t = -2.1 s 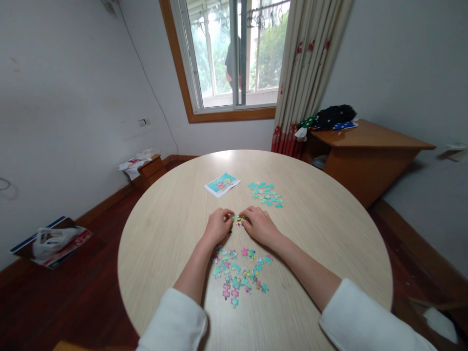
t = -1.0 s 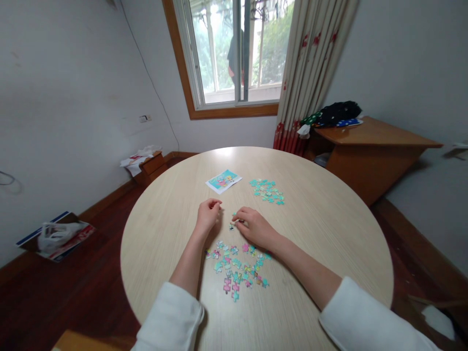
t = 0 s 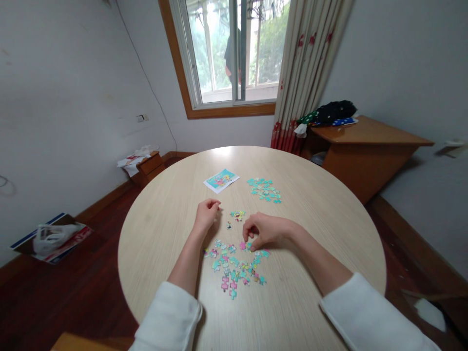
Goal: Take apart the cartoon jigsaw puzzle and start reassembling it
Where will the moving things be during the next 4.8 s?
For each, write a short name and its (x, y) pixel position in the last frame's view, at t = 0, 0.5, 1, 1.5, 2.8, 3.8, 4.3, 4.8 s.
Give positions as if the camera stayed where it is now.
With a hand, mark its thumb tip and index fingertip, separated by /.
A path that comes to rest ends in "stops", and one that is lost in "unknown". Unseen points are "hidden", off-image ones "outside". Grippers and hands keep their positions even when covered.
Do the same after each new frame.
teal puzzle piece with dark and white markings: (249, 245) (246, 238) (247, 239) (247, 240) (246, 225) (250, 236) stops
left hand: (219, 204)/(221, 204) (220, 204)/(222, 204) (220, 204)/(222, 205) (220, 205)/(222, 205) (221, 205)/(222, 205) (233, 228)/(230, 221) (230, 229)/(229, 222) (229, 226)/(229, 220)
right hand: (252, 252)/(247, 245) (249, 243)/(248, 240) (250, 243)/(246, 239) (251, 244)/(247, 240) (247, 231)/(246, 228) (245, 216)/(239, 210) (245, 216)/(241, 213) (246, 211)/(237, 212)

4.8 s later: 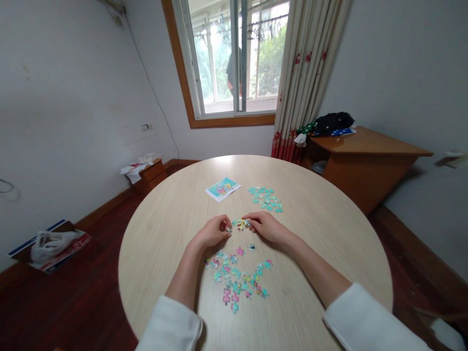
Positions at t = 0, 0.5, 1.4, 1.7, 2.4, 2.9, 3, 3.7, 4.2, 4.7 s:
white and teal puzzle piece with dark spot: (230, 230) (231, 228) (231, 225) (230, 224) (231, 221) (230, 220) (230, 219) (230, 220) (229, 221) (226, 219)
teal and yellow puzzle piece: (247, 223) (247, 222) (247, 220) (247, 220) (250, 214) stops
left hand: (231, 235)/(231, 229) (231, 230)/(232, 227) (233, 222)/(229, 224) (231, 221)/(228, 221) (228, 223)/(230, 220) (230, 222)/(231, 217) (230, 221)/(231, 218) (229, 220)/(231, 219) (232, 219)/(226, 223) (229, 215)/(226, 218)
right hand: (248, 221)/(239, 221) (247, 220)/(240, 219) (248, 220)/(242, 220) (248, 220)/(244, 220) (252, 218)/(245, 211) stops

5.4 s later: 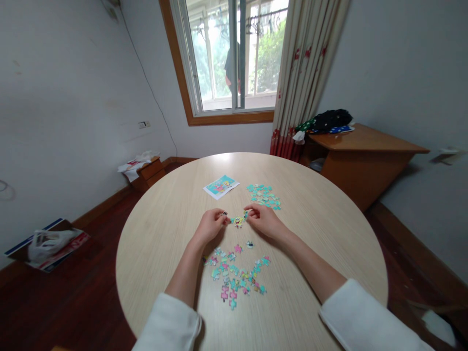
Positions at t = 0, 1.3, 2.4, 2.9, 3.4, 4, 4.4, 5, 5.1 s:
white and teal puzzle piece with dark spot: (226, 214) (232, 218) stops
teal and yellow puzzle piece: (246, 214) (244, 223) stops
left hand: (229, 216)/(229, 216) (234, 220)/(234, 224) stops
right hand: (250, 218)/(242, 212) (244, 226)/(239, 224) (246, 224)/(241, 224) (246, 224)/(241, 225) (244, 226)/(238, 226) (245, 226)/(240, 226) (244, 227)/(239, 226) (249, 224)/(240, 226) (248, 222)/(240, 223)

